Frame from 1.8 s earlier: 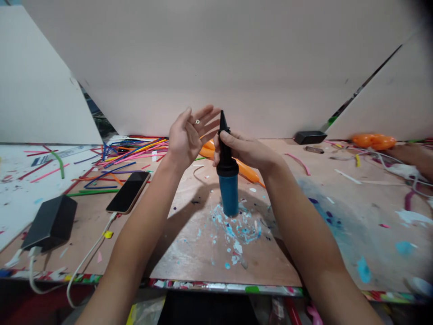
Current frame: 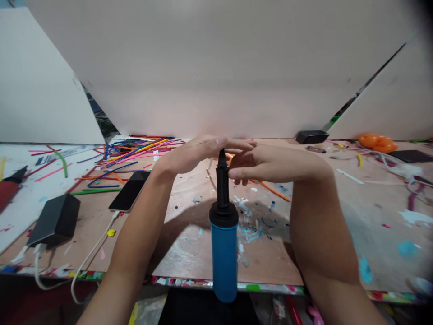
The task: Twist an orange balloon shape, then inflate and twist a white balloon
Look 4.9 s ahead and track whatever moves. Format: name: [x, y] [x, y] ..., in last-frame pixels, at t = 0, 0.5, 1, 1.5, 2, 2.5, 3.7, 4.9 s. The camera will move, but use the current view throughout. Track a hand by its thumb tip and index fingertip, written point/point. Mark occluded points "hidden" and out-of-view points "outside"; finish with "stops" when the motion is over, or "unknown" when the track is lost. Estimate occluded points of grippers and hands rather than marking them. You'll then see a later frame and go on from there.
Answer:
blue and black hand pump: [224, 227] [225, 229] [227, 230] [228, 230] [230, 230] stops
long white balloon: hidden [211, 180] [212, 190] [210, 190] [208, 191] [208, 182] [212, 175] [215, 175]
left hand: [231, 135]/[251, 151] [232, 169]/[264, 152] [238, 192]/[264, 165] [234, 197]/[269, 155] [225, 186]/[244, 173] [229, 150]/[223, 151] [235, 155]/[220, 156] [233, 147]/[226, 144]
right hand: [226, 177]/[239, 184] [247, 145]/[263, 137] [238, 149]/[240, 151] [251, 136]/[234, 139] [245, 145]/[228, 152] [243, 157]/[227, 154] [246, 152]/[230, 146] [260, 181]/[226, 143]

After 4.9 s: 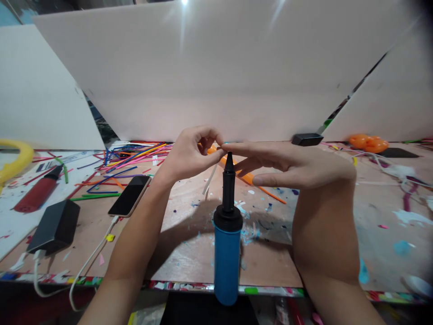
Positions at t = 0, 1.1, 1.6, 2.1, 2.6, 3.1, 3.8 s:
long white balloon: [210, 179] [212, 182] [217, 186] [216, 189] [217, 187] [218, 191] [218, 195]
left hand: [227, 152]/[220, 149] [219, 157]/[223, 158] [227, 160]/[227, 157] [224, 156]/[224, 156] [221, 164]/[220, 164] [223, 164]/[220, 163] [235, 160]/[237, 166]
right hand: [252, 183]/[220, 148] [233, 163]/[223, 148] [238, 159]/[236, 149] [237, 158]/[235, 152] [236, 163]/[231, 157] [233, 165]/[231, 161] [237, 153]/[236, 149]

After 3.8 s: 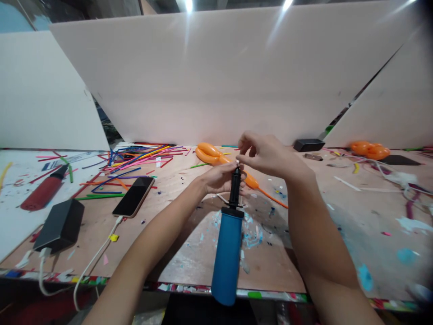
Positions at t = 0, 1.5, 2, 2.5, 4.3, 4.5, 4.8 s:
blue and black hand pump: [231, 230] [202, 208] [207, 198] [196, 212] [220, 213] [259, 180] [273, 170]
long white balloon: [223, 198] hidden [186, 137] [163, 131] [143, 118] [142, 110] [154, 76]
right hand: [242, 157]/[241, 153] [197, 196]/[197, 208] [203, 181]/[201, 197] [190, 196]/[190, 208] [205, 196]/[202, 194] [249, 171]/[251, 161] [265, 167]/[272, 156]

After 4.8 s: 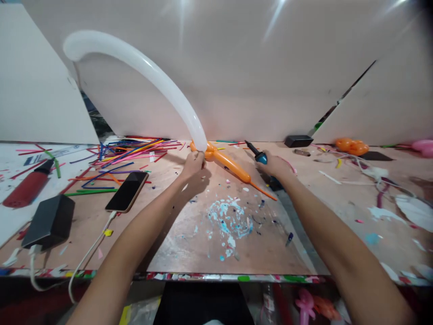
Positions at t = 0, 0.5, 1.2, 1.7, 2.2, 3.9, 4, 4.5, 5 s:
long white balloon: [145, 66] [213, 68] [206, 75] [205, 76] [205, 75] [164, 75] [158, 74] [162, 73] [177, 82]
left hand: [203, 155]/[204, 165] [221, 148]/[211, 155] [218, 150]/[214, 163] [218, 152]/[214, 163] unknown
right hand: [258, 162]/[265, 151] [220, 123]/[211, 139] [215, 126]/[212, 142] [215, 126]/[211, 143] [214, 127]/[211, 143] [212, 156]/[209, 156] [213, 156]/[211, 159] [208, 150]/[217, 160] [210, 141]/[211, 149]

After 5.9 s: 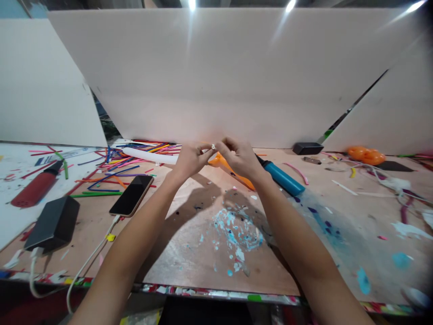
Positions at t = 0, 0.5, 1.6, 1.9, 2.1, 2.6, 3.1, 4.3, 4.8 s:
long white balloon: [154, 157] [174, 147] [180, 143] [230, 153] [224, 165] [212, 178] [206, 177] [208, 178] [204, 184]
left hand: [216, 149]/[216, 158] [219, 140]/[228, 139] [215, 152]/[221, 141] [218, 148]/[220, 148] [219, 148]/[222, 147] [224, 148]/[226, 149] [222, 154]/[224, 154] [219, 153]/[218, 159] [221, 150]/[224, 152]
right hand: [215, 143]/[220, 154] [216, 139]/[213, 147] [224, 144]/[227, 153] [222, 147]/[227, 156] [223, 146]/[229, 156] [226, 148]/[234, 159] [221, 150]/[228, 161] [222, 152]/[230, 157] [228, 162]/[235, 164]

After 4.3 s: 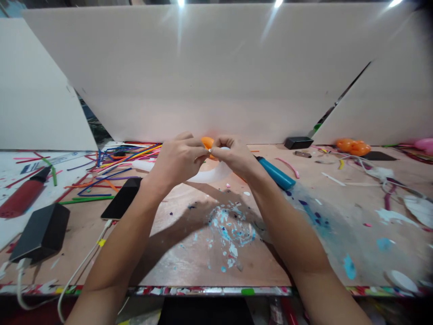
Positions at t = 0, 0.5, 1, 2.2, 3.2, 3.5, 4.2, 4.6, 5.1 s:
long white balloon: [198, 178] [194, 184] [188, 182] [181, 176] [176, 176] [181, 179] [150, 158] [135, 167] [137, 170]
left hand: [207, 152]/[208, 158] [209, 149]/[212, 151] [208, 151]/[212, 153] [208, 146]/[206, 150] [193, 137]/[193, 141] [206, 150]/[208, 146] [202, 142]/[200, 144] [199, 157]/[193, 147] [195, 150]/[187, 140]
right hand: [210, 151]/[218, 156] [217, 160]/[224, 162] [213, 156]/[219, 159] [204, 145]/[207, 148] [207, 145]/[211, 152] [206, 144]/[209, 151] [202, 150]/[204, 153] [241, 122]/[242, 127] [251, 131]/[250, 139]

